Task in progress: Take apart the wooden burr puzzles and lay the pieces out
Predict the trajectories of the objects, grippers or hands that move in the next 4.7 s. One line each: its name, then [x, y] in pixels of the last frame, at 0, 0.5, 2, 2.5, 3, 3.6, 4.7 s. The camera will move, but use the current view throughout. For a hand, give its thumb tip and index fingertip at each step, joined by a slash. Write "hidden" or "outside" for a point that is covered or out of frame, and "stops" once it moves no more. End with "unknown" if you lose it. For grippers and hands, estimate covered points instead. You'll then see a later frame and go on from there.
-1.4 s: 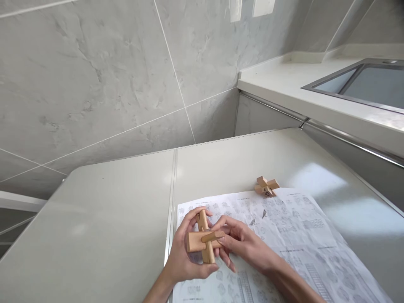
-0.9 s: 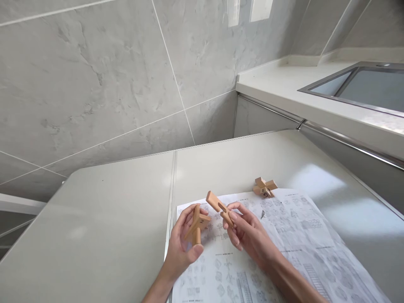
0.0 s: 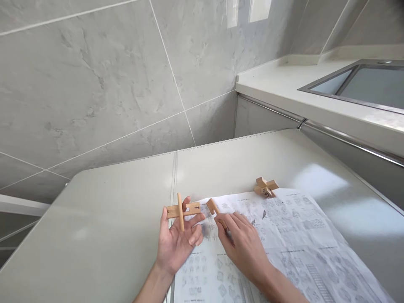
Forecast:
flat wooden piece with oval slot: [181, 212] [182, 215] [193, 227] [194, 230] [188, 229] [187, 237] [186, 227]
flat wooden piece with side notch: [184, 210] [185, 217] [201, 229] [205, 231] [207, 233] [210, 239] [225, 230]
left hand: [170, 205]/[190, 199] [170, 214]/[187, 210] [186, 220]/[205, 223] [191, 226]/[205, 231] [186, 223]/[196, 226] [181, 234]/[189, 243] [179, 220]/[188, 242]
right hand: [223, 224]/[217, 226] [224, 223]/[216, 224] [214, 234]/[210, 232] [213, 236]/[210, 231] [215, 233]/[212, 240] [217, 238]/[215, 247] [238, 229]/[236, 242]

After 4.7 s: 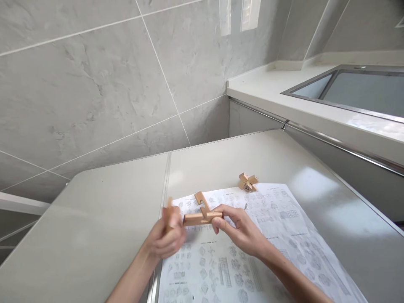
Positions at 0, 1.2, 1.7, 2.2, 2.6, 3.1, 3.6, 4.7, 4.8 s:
flat wooden piece with T-shaped notch: [203, 204] [203, 204] [204, 208] [205, 215] [201, 215] [184, 206] [183, 205] [175, 206] [175, 206]
flat wooden piece with oval slot: [169, 215] [194, 213] [196, 214] [197, 219] [195, 221] [180, 212] [179, 209] [166, 211] [166, 211]
flat wooden piece with side notch: [203, 219] [212, 201] [211, 202] [212, 205] [206, 211] [186, 202] [185, 201] stops
left hand: [162, 209]/[169, 228] [193, 201]/[192, 195] [211, 218]/[203, 193] [217, 230]/[210, 195] [215, 227]/[210, 198] [197, 211]/[186, 192] [195, 207]/[182, 189] [233, 256]/[219, 261] [234, 255]/[220, 261]
right hand: [213, 217]/[213, 229] [220, 205]/[224, 218] [219, 208]/[222, 219] [216, 212]/[216, 217] [213, 218]/[206, 216] [214, 219]/[208, 215] [215, 218]/[208, 217] [245, 181]/[237, 191] [246, 181]/[239, 189]

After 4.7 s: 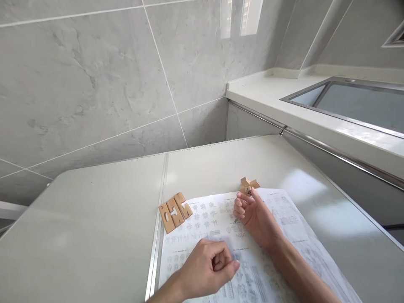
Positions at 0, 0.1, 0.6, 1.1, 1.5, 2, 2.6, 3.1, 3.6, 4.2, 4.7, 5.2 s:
pale notched wooden block: [251, 185] [251, 185] [238, 193] [221, 237] [216, 235] [214, 234] [212, 229] [215, 223] [218, 213] [215, 215] stops
pale notched wooden block: [247, 183] [247, 183] [237, 190] [218, 234] [210, 230] [210, 228] [207, 224] [205, 218] [202, 214] [212, 221] [228, 218] [224, 215]
pale notched wooden block: [249, 189] [249, 189] [237, 197] [222, 242] [214, 241] [213, 241] [214, 236] [211, 231] [206, 226] [213, 232] [203, 225] [204, 224]
left hand: [237, 266]/[222, 272] [238, 265]/[223, 273] [215, 226]/[215, 235] [210, 252]/[230, 228] [218, 259]/[222, 225] [222, 259]/[215, 224] [223, 245]/[209, 220] [218, 236]/[206, 214] [210, 228]/[206, 211] [219, 236]/[218, 222] [211, 228]/[206, 214] [214, 228]/[201, 214]
right hand: [248, 186]/[239, 197] [249, 186]/[241, 194] [237, 200]/[238, 221] [225, 250]/[236, 278] [220, 246]/[224, 264] [215, 245]/[225, 263] [214, 234]/[210, 231] [216, 226]/[211, 219] [222, 217]/[223, 216] [220, 232]/[209, 211] [222, 227]/[223, 203] [217, 223]/[221, 201]

